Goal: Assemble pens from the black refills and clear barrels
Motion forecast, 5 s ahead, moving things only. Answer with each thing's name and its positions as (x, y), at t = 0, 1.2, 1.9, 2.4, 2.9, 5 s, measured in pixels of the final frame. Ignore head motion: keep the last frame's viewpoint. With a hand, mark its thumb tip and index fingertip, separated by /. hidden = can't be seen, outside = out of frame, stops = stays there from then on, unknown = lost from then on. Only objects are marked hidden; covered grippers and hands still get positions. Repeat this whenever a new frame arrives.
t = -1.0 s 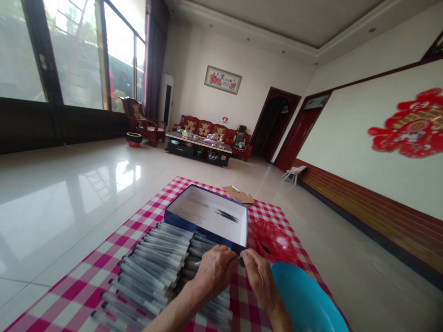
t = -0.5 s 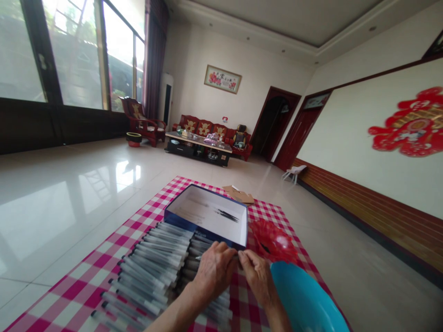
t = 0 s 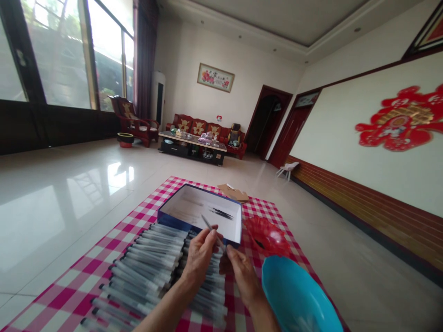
clear pen with black refill: (213, 233) (233, 259) (239, 267) (238, 269) (234, 263) hidden
clear pen cap: hidden hidden (252, 263) (247, 261) (243, 258) hidden
left hand: (218, 231)/(220, 228) (238, 260)/(242, 264) (241, 272)/(250, 270) (242, 268)/(240, 287) (236, 264)/(243, 271) (201, 213)/(200, 209)
right hand: (229, 246)/(221, 262) (286, 294)/(281, 293) (255, 259)/(252, 265) (252, 259)/(244, 252) (245, 257)/(241, 249) unknown

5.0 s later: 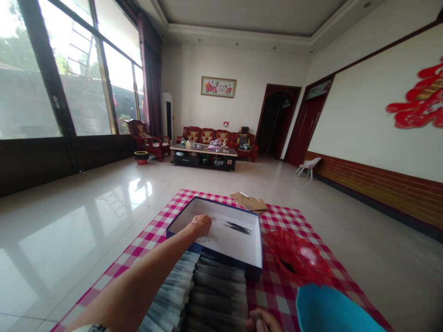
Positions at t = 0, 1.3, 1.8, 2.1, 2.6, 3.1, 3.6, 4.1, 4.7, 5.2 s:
clear pen barrel: hidden (240, 280) (237, 279) (236, 279) (234, 278) (252, 304) (245, 296) (240, 297) stops
black pen refill: hidden hidden (232, 225) (232, 226) (250, 254) (279, 287) (265, 286) hidden hidden hidden
left hand: (213, 229)/(212, 224) (238, 290)/(244, 274) unknown

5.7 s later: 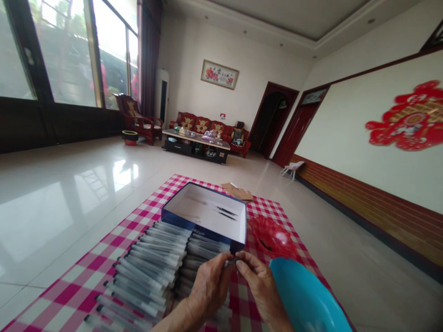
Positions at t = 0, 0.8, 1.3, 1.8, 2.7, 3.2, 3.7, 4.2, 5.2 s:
clear pen barrel: (228, 263) (228, 267) (232, 270) (230, 268) (232, 270) (233, 270) (232, 264) (217, 247) (239, 259)
small black pen end plug: (235, 260) (234, 265) hidden hidden (237, 269) (231, 258) (224, 248) (218, 237) hidden
left hand: (229, 266)/(235, 262) (228, 267)/(231, 272) (232, 273)/(235, 277) (231, 271)/(233, 275) (231, 273)/(234, 276) (231, 273)/(234, 277) (231, 267)/(235, 268) (221, 242)/(221, 241) (229, 270)/(238, 263)
right hand: (239, 260)/(236, 253) (238, 264)/(233, 260) (240, 264)/(239, 276) (239, 264)/(236, 271) (241, 263)/(239, 276) (239, 262)/(240, 279) (242, 262)/(235, 265) (223, 283)/(220, 272) (250, 254)/(247, 252)

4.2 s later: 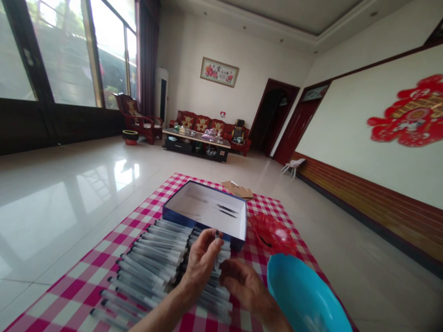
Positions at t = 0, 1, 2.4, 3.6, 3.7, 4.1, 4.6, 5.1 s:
clear pen barrel: (217, 243) (239, 255) (236, 266) (233, 256) (232, 257) (231, 261) (231, 271) (231, 265)
clear pen cap: hidden hidden hidden (240, 252) (240, 253) (238, 256) (237, 269) (236, 264)
left hand: (221, 239)/(221, 237) (229, 265)/(238, 259) (232, 272)/(241, 265) (231, 263)/(238, 256) (231, 262)/(238, 258) (232, 262)/(226, 277) (231, 270)/(226, 285) (230, 266)/(228, 279)
right hand: (223, 277)/(220, 268) (249, 250)/(247, 248) (309, 322)/(301, 321) (244, 251)/(241, 245) (243, 252)/(240, 246) (241, 255)/(237, 246) (241, 262)/(241, 270) (239, 255)/(236, 263)

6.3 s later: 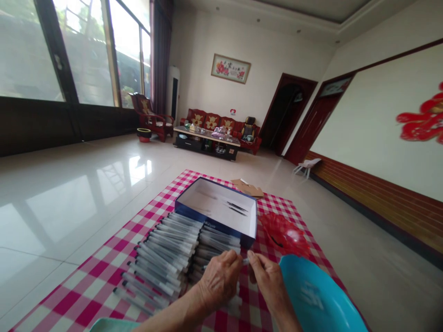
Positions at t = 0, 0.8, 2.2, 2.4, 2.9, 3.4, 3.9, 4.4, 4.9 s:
clear pen barrel: (242, 263) (235, 271) hidden hidden hidden hidden hidden hidden hidden
clear pen barrel: hidden hidden hidden (224, 193) (226, 235) (221, 219) (221, 218) (243, 242) (250, 251)
black pen refill: hidden hidden hidden hidden hidden (233, 204) (233, 205) (270, 229) (270, 239)
clear pen cap: (246, 262) (243, 273) hidden hidden hidden hidden hidden hidden hidden
left hand: (234, 270)/(239, 275) (226, 272)/(228, 278) (221, 187)/(219, 185) (226, 190)/(225, 189) (233, 223)/(232, 216) (224, 215)/(226, 218) (224, 214)/(226, 219) (247, 243)/(251, 239) (251, 258)/(260, 261)
right hand: (249, 252)/(247, 266) (263, 247)/(255, 248) (255, 252)/(247, 253) (255, 252)/(247, 253) (260, 249)/(253, 250) (236, 207)/(235, 206) (233, 204)/(235, 203) (271, 225)/(287, 213) (269, 240)/(287, 226)

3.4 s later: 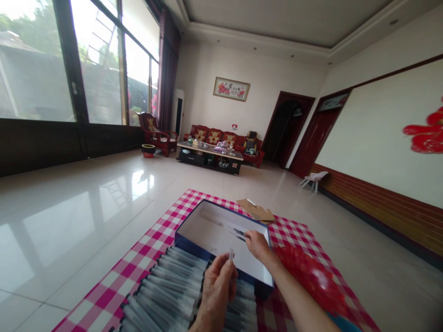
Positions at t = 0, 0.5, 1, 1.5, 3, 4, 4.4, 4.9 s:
clear pen barrel: (230, 262) (230, 261) (259, 299) (271, 315) (262, 305) (270, 313) (266, 314) (269, 319)
black pen refill: (241, 233) (241, 234) (293, 281) (297, 298) hidden hidden hidden hidden
left hand: (234, 258)/(236, 259) (234, 257)/(235, 261) (266, 303)/(270, 293) (273, 328)/(286, 331) (266, 304)/(266, 308) (273, 319)/(278, 325) (268, 318)/(275, 329) (269, 323)/outside
right hand: (245, 237)/(243, 236) (242, 233)/(243, 231) (295, 277)/(313, 256) (297, 301)/(316, 277) (295, 269)/(296, 269) (285, 317)/(278, 311) (279, 319)/(272, 310) (276, 315)/outside

